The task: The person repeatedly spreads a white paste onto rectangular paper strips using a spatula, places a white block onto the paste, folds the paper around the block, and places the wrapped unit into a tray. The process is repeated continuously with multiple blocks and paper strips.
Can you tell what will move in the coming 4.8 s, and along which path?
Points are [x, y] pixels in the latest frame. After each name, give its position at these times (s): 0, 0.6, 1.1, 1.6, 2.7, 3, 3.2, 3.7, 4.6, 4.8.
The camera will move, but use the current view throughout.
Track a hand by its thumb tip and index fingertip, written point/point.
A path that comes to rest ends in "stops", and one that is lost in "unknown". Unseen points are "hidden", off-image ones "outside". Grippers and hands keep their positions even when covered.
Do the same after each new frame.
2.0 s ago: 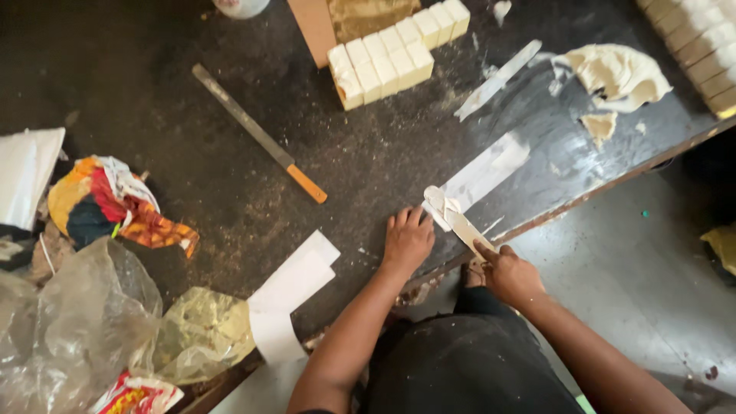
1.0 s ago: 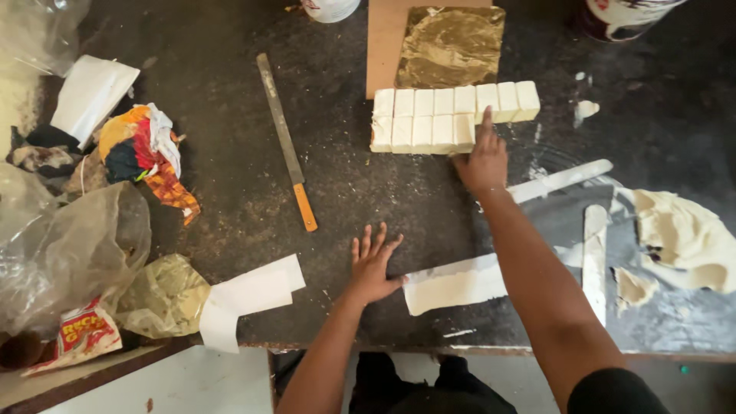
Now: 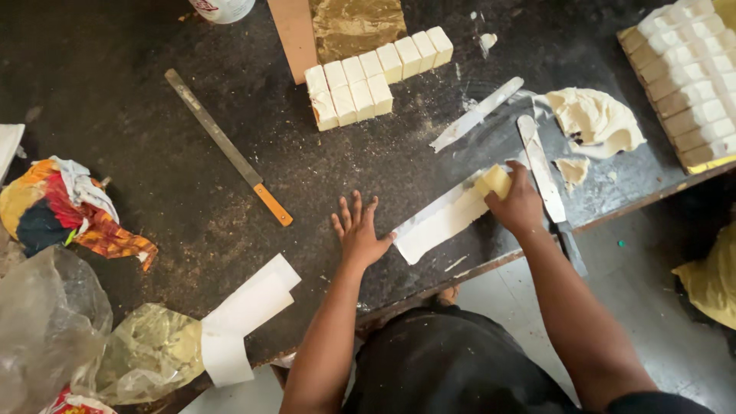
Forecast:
white paper strip: [443, 219] [436, 220] [430, 222] [418, 226] [384, 262] [407, 270] [504, 265] outside hidden hidden
cream-topped cake block: [493, 183] [475, 197] [456, 208] [432, 220] [383, 266] [408, 273] [519, 265] outside hidden hidden
left hand: [393, 236]/[374, 198] [393, 233]/[373, 194] [393, 233]/[373, 194] [392, 232]/[372, 193] [359, 267]/[337, 248] [415, 281]/[385, 238] [508, 274]/[477, 210] [678, 200]/[638, 162] [588, 128]/[574, 125] [636, 162]/[601, 121]
right hand: [492, 193]/[518, 159] [460, 212]/[496, 180] [449, 220]/[471, 194] [426, 233]/[445, 214] [384, 282]/[397, 252] [419, 290]/[431, 239] [523, 279]/[516, 226] outside [609, 143]/[597, 101] [550, 185]/[524, 148]

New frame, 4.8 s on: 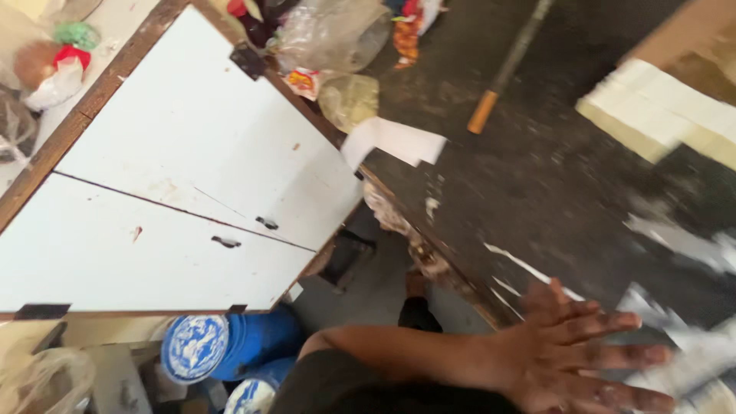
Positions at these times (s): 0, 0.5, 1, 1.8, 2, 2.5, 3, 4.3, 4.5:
black-handled spatula: [575, 383] [575, 383] [575, 383] [575, 383] [575, 383] [575, 383] outside outside [559, 413]
white paper strip: [391, 138] [388, 124] [397, 121] [458, 153] [487, 173] [539, 225] [539, 205] [583, 263] [587, 278]
white paper strip: hidden hidden hidden hidden [444, 137] [463, 143] stops
left hand: [574, 362]/[601, 302] [356, 152]/[356, 154] [378, 118]/[366, 129] [408, 145]/[410, 130] [408, 147]/[410, 130] [491, 222]/[515, 202] [511, 222]/[527, 204] [545, 275]/[568, 263] [546, 283]/[569, 273]
right hand: [541, 323]/[568, 278] [368, 135]/[367, 106] [391, 135]/[394, 119] [481, 158]/[493, 156] [507, 177]/[510, 177] [566, 272]/[601, 282] outside outside outside

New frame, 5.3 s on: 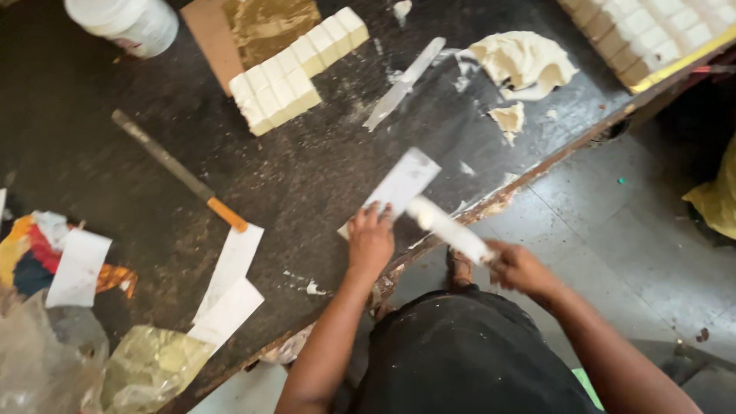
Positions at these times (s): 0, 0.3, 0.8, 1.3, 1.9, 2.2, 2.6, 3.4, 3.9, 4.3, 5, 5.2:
black-handled spatula: [471, 247] [475, 188] [456, 192] [383, 265] [444, 192] [480, 135] [494, 146] stops
white paper strip: [392, 192] [392, 199] [390, 206] [389, 196] [390, 198] [392, 202] [386, 214] [388, 204] [390, 200] [385, 210] [377, 216] [375, 215]
cream-topped cake block: [305, 90] [305, 90] [305, 90] [305, 90] [305, 90] [305, 90] [301, 95] [430, 152] [435, 156] [416, 177] [386, 203] [381, 203]
left hand: [390, 228]/[389, 206] [389, 238]/[387, 218] [369, 257]/[366, 241] [354, 266]/[353, 252] [359, 256]/[356, 249] [338, 230]/[323, 211] [340, 234]/[322, 211] [335, 226]/[320, 204] stops
right hand: [491, 264]/[479, 240] [481, 210]/[492, 192] [466, 216]/[461, 192] [401, 284]/[391, 259] [461, 216]/[454, 192] [478, 161]/[484, 143] [322, 121]/[313, 77] [435, 162]/[451, 118] [438, 160]/[452, 146] [414, 187]/[436, 162] [386, 220]/[396, 190] [378, 220]/[393, 184]

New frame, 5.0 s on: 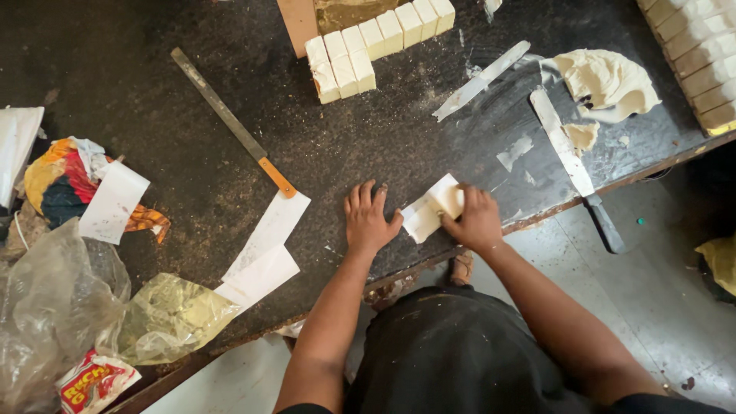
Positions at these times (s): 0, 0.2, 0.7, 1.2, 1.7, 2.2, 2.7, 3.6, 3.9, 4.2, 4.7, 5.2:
white paper strip: [432, 208] [431, 207] [430, 204] [435, 204] [424, 209] [425, 219] [597, 185] outside hidden hidden hidden hidden
cream-topped cake block: [449, 198] [445, 197] [443, 192] [448, 193] [424, 209] [426, 218] [607, 181] outside hidden hidden hidden hidden
white paper strip: [273, 230] [273, 230] [273, 230] [273, 230] [273, 230] [273, 230] [273, 230] [273, 230] [273, 230] [273, 230] [289, 190] [364, 181]
left hand: [398, 212]/[384, 187] [398, 212]/[384, 187] [401, 215]/[384, 188] [401, 215]/[384, 189] [398, 216]/[383, 189] [419, 237]/[389, 219] [602, 201]/[572, 128] [651, 158]/[605, 123] [593, 89]/[571, 101] [557, 148]/[533, 123] [281, 236]/[248, 235] [341, 170]/[341, 174]
right hand: [445, 214]/[461, 186] [439, 213]/[462, 180] [435, 209]/[459, 169] [447, 204]/[457, 181] [432, 220]/[441, 190] [428, 242]/[444, 206] [632, 197]/[621, 142] outside [691, 48]/outside [542, 142]/[502, 111] [316, 177]/[308, 174] [396, 190]/[378, 164]

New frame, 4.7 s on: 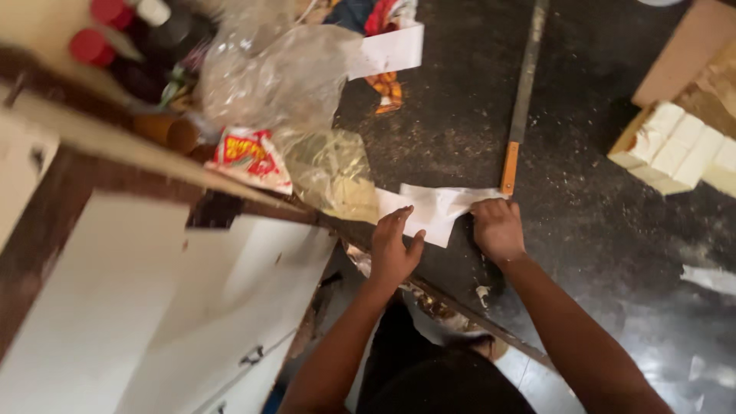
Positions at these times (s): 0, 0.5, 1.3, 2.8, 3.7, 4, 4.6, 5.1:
white paper strip: [451, 200] [513, 263] hidden [499, 256] [474, 260] [568, 311] [611, 323] [592, 368]
left hand: [425, 232]/[409, 206] [513, 241]/[507, 242] [467, 210]/[452, 202] [546, 250]/[539, 243] [522, 260]/[520, 254] [627, 321]/[634, 310] [642, 351]/[664, 345] [615, 354]/[636, 348]
right hand: [482, 217]/[479, 209] [539, 305]/[545, 271] outside outside outside outside outside outside

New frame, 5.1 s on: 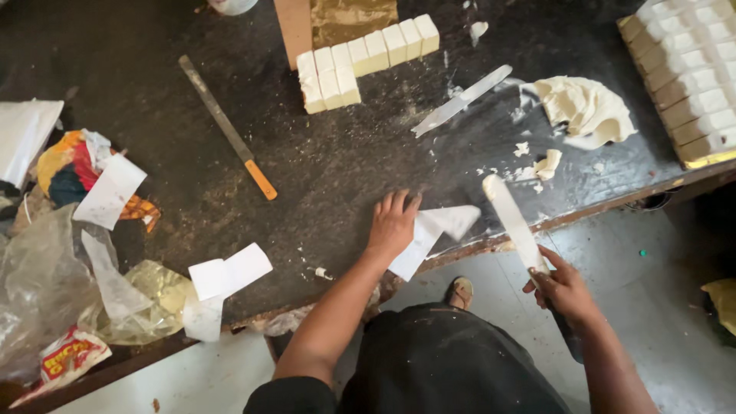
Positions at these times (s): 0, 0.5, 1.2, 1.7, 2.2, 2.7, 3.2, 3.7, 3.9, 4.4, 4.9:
black-handled spatula: [531, 260] [541, 263] [601, 291] outside outside [525, 367] [438, 256] [437, 236] [496, 205] [471, 197] [363, 262]
white paper strip: [425, 233] [437, 238] [453, 316] [453, 316] [469, 295] [399, 309] [384, 210] [390, 201] [401, 198] [406, 200] [415, 196]
left hand: [415, 215]/[419, 199] [435, 197]/[438, 193] [446, 313]/[453, 298] [437, 347]/[446, 332] [487, 309]/[492, 301] [416, 322]/[442, 276] [356, 202]/[389, 174] [346, 200]/[361, 185] [355, 212]/[359, 197] [342, 226]/[345, 216] [319, 234]/[323, 227]
right hand: [531, 269]/[535, 246] [540, 274]/[546, 252] [582, 325]/[596, 305] outside outside [530, 402]/[531, 366] [434, 261]/[450, 235] [442, 258]/[436, 229] [474, 234]/[475, 206] [468, 221]/[468, 195] [365, 290]/[365, 261]

